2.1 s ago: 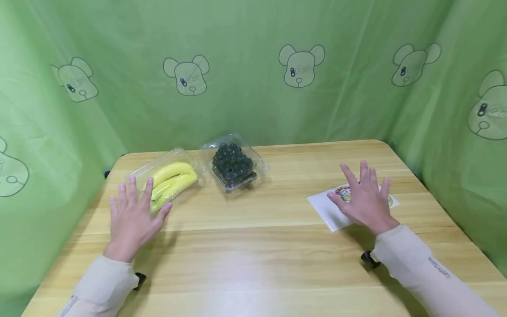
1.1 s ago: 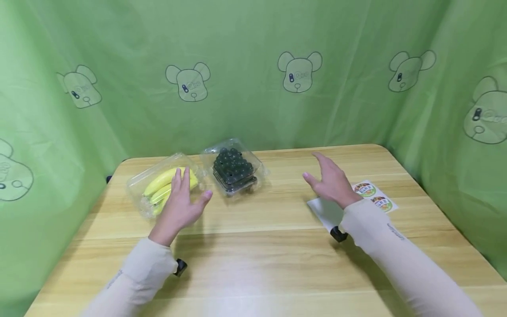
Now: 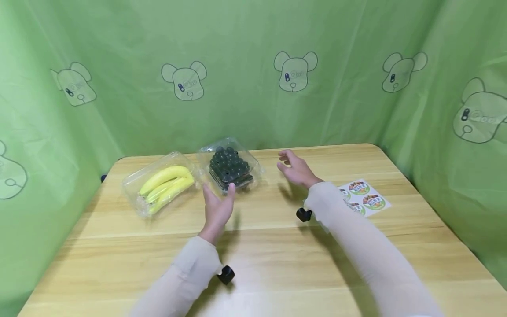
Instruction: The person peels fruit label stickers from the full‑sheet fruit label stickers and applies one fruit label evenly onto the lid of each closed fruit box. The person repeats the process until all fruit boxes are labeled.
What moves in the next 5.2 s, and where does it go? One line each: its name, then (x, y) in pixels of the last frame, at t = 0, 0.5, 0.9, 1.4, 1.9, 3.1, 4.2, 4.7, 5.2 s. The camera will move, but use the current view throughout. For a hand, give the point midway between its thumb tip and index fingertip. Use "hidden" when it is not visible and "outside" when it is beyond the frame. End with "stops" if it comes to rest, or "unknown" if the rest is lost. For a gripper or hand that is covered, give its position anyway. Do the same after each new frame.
left hand: (230, 183) (233, 185) (238, 188) (240, 187) (241, 186) (232, 184) (228, 176) (227, 176) (223, 176)
right hand: (290, 159) (281, 156) (275, 156) (273, 158) (271, 158) (267, 162) (268, 162) (270, 161) (274, 157)

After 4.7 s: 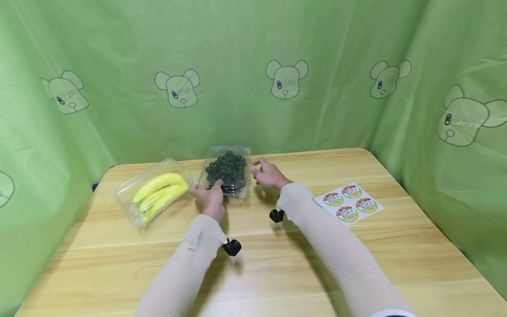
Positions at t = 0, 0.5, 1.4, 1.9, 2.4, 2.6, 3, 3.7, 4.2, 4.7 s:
right hand: (264, 166) (268, 162) (273, 159) (271, 157) (269, 156) (268, 156) (269, 158) (269, 161) (270, 160) (271, 157)

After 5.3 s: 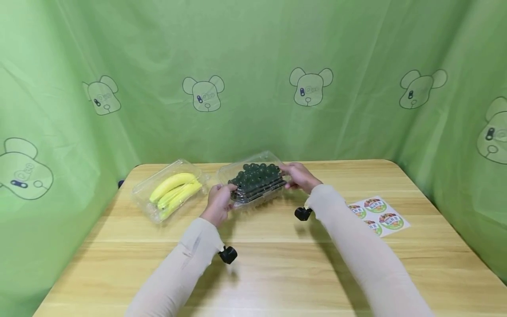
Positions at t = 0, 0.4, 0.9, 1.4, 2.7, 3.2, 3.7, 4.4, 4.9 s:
clear plastic box of dark grapes: (254, 180) (256, 181) (257, 182) (258, 182) (263, 185) (265, 188) (266, 194) (267, 200) (268, 203)
left hand: (245, 185) (246, 185) (245, 184) (246, 183) (245, 185) (246, 189) (247, 193) (247, 198) (247, 201)
right hand: (292, 167) (295, 168) (297, 171) (299, 174) (308, 181) (310, 186) (312, 191) (312, 198) (313, 201)

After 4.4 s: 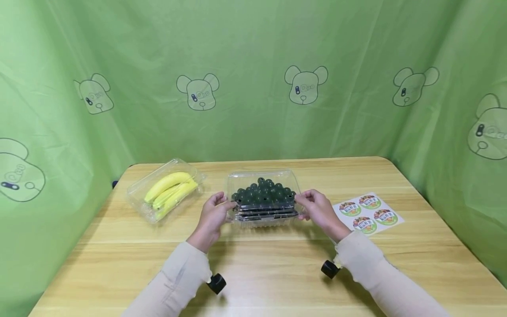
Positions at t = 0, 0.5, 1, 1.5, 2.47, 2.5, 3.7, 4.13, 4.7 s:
right hand: (309, 195) (309, 198) (308, 201) (308, 202) (308, 203) (308, 203) (311, 202) (314, 202) (325, 201)

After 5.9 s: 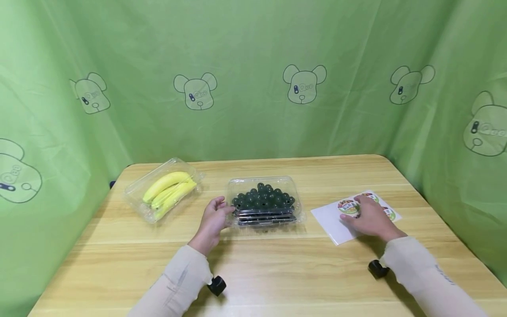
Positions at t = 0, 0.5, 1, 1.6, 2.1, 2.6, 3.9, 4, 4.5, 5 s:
left hand: (242, 202) (242, 201) (242, 202) (242, 202) (242, 202) (242, 202) (243, 198) (243, 197) (254, 184) (281, 182)
right hand: (359, 206) (369, 212) (370, 214) (366, 213) (368, 209) (368, 205) stops

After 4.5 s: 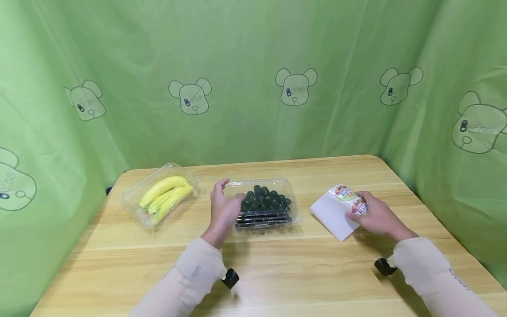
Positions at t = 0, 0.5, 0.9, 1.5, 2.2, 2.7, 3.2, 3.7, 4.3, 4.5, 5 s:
left hand: (250, 186) (276, 183) (292, 185) (317, 191) (341, 204) (342, 212) stops

